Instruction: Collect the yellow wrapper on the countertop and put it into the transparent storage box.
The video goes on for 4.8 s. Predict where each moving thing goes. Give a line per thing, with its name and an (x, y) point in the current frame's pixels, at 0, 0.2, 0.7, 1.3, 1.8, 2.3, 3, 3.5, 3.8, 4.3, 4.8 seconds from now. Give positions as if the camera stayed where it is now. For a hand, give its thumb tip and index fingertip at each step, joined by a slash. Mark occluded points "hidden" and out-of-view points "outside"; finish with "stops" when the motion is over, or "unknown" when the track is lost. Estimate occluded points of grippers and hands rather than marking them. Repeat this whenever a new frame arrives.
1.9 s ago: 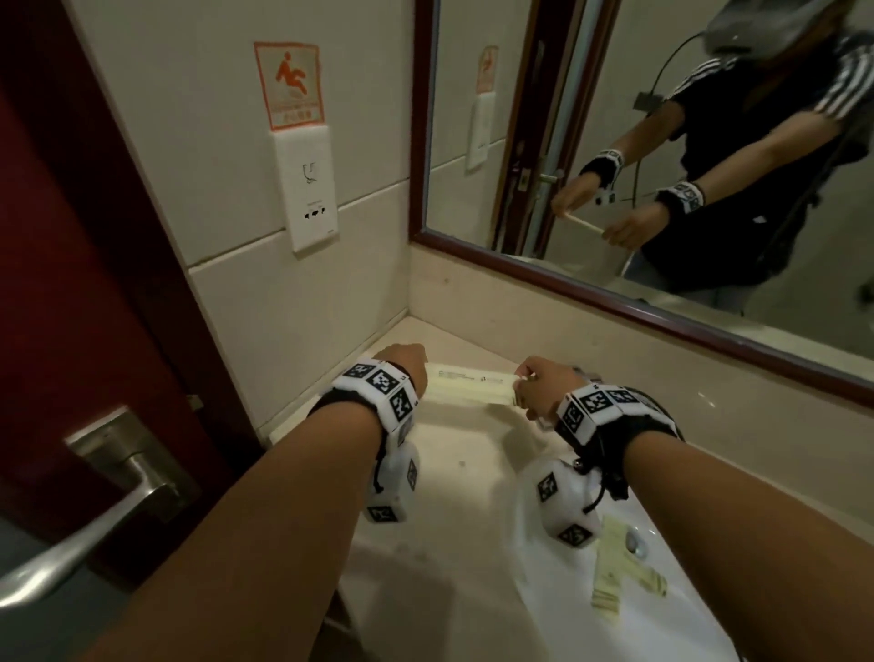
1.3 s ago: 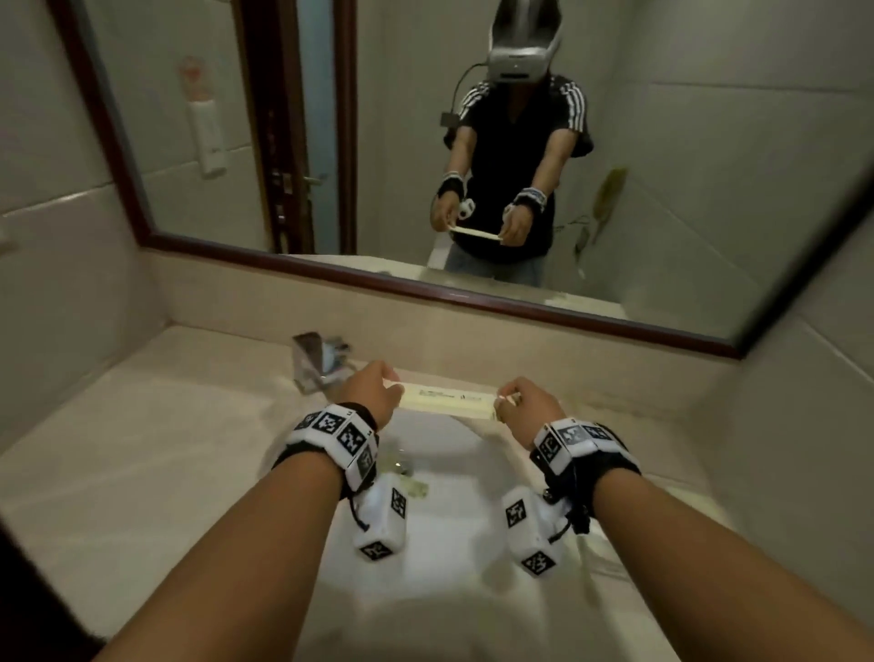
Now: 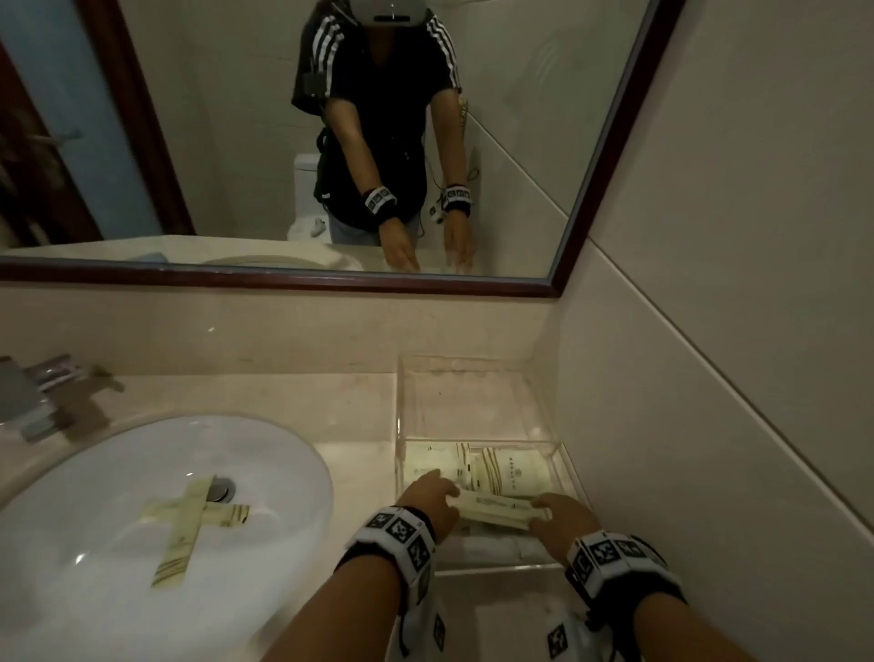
long yellow wrapper packet: (497, 509) (471, 510) hidden hidden hidden hidden hidden hidden hidden hidden hidden
long yellow wrapper packet: (183, 531) (183, 531) (183, 531) (183, 531) (183, 515) (113, 507) (410, 510) (494, 514) (494, 519) (488, 523) (454, 526)
left hand: (454, 503)/(455, 483) (429, 495)/(435, 484) (151, 547)/(165, 545) (48, 541)/(54, 535) (71, 512)/(76, 507) (82, 487)/(76, 465) (352, 489)/(335, 496) (442, 514)/(452, 505) (444, 519)/(458, 522) (447, 516)/(450, 501) (408, 498)/(407, 486)
right hand: (527, 517)/(529, 499) (507, 505)/(498, 497) (277, 522)/(269, 536) (152, 534)/(175, 515) (167, 541)/(200, 509) (120, 543)/(119, 486) (452, 508)/(460, 497) (545, 529)/(536, 521) (537, 522)/(536, 529) (536, 540)/(524, 507) (492, 491)/(481, 502)

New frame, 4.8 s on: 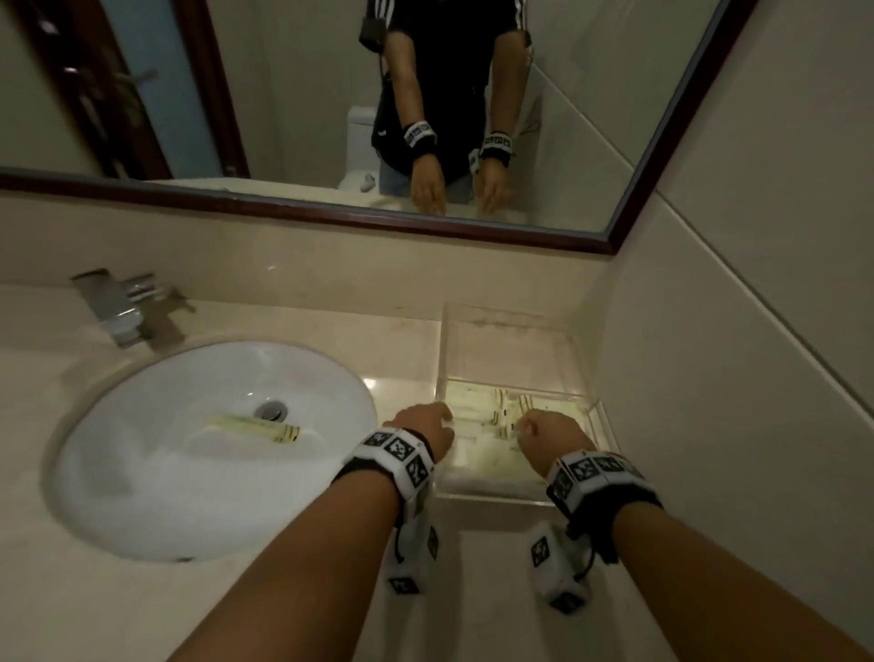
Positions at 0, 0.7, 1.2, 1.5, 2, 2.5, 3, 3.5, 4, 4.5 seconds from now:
long yellow wrapper packet: (254, 429) (254, 429) (254, 429) (249, 427) (223, 411) (412, 426) (542, 458) (528, 457) stops
left hand: (449, 427)/(447, 418) (152, 469)/(157, 467) (113, 436)/(122, 435) (152, 438)/(154, 432) (172, 396)/(173, 395) (365, 413)/(345, 408) (493, 445)/(495, 438) (489, 453)/(490, 437) (479, 459)/(494, 438) (484, 456)/(496, 428)
right hand: (529, 430)/(517, 440) (267, 447)/(281, 449) (194, 423)/(228, 411) (251, 444)/(264, 410) (234, 421)/(228, 418) (427, 432)/(461, 414) (600, 476)/(601, 476) (574, 469)/(571, 458) (557, 472)/(555, 451) (547, 477)/(552, 445)

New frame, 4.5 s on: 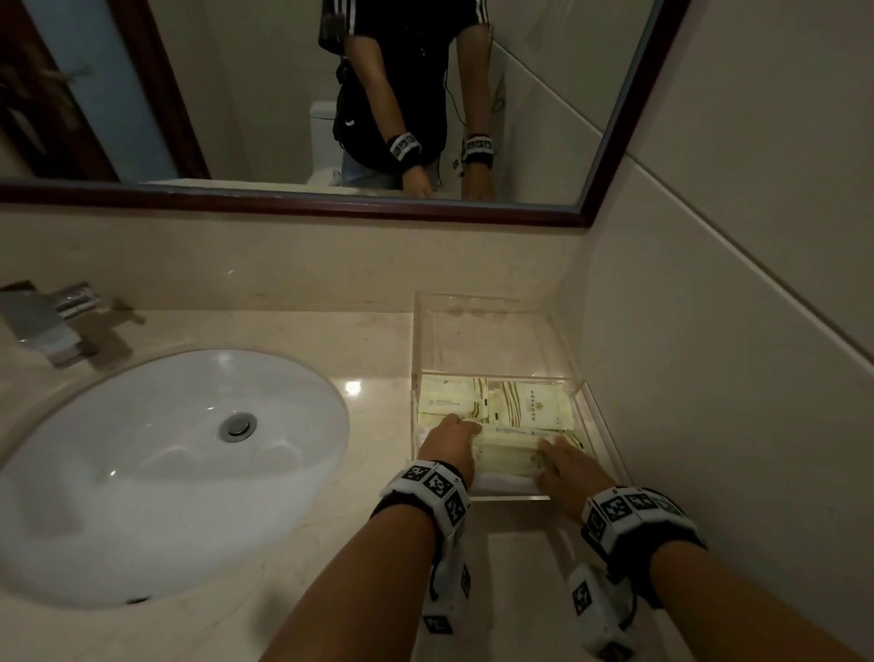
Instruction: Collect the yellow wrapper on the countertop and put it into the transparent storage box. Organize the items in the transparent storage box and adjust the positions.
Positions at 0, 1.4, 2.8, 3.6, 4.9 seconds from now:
long yellow wrapper packet: (509, 452) (515, 449) (515, 449) (505, 440) (515, 435)
left hand: (466, 453)/(477, 420) (348, 492)/(340, 457) (438, 468)/(433, 468) (486, 459)/(459, 410) (444, 488)/(432, 510)
right hand: (535, 468)/(538, 433) (467, 520)/(464, 517) (544, 490)/(542, 502) (520, 449)/(538, 413) (544, 500)/(570, 460)

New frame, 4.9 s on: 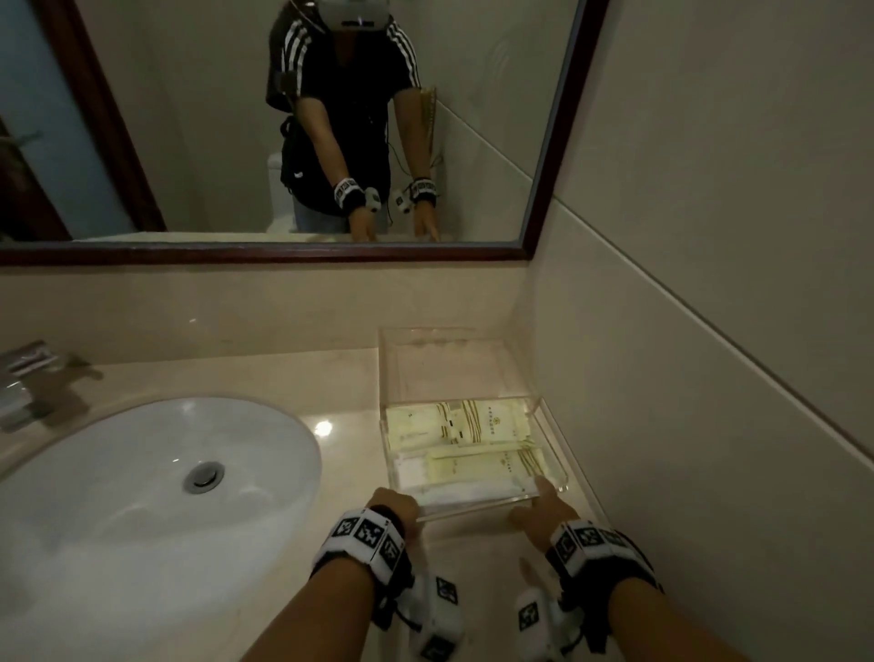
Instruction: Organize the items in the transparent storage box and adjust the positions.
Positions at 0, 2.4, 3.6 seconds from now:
transparent storage box drawer: (470, 455) (477, 433) (473, 442)
left hand: (418, 511)/(407, 535) (403, 483)/(391, 472) (407, 489)/(404, 476)
right hand: (512, 512)/(534, 472) (554, 478)/(550, 487) (471, 429)/(479, 404)

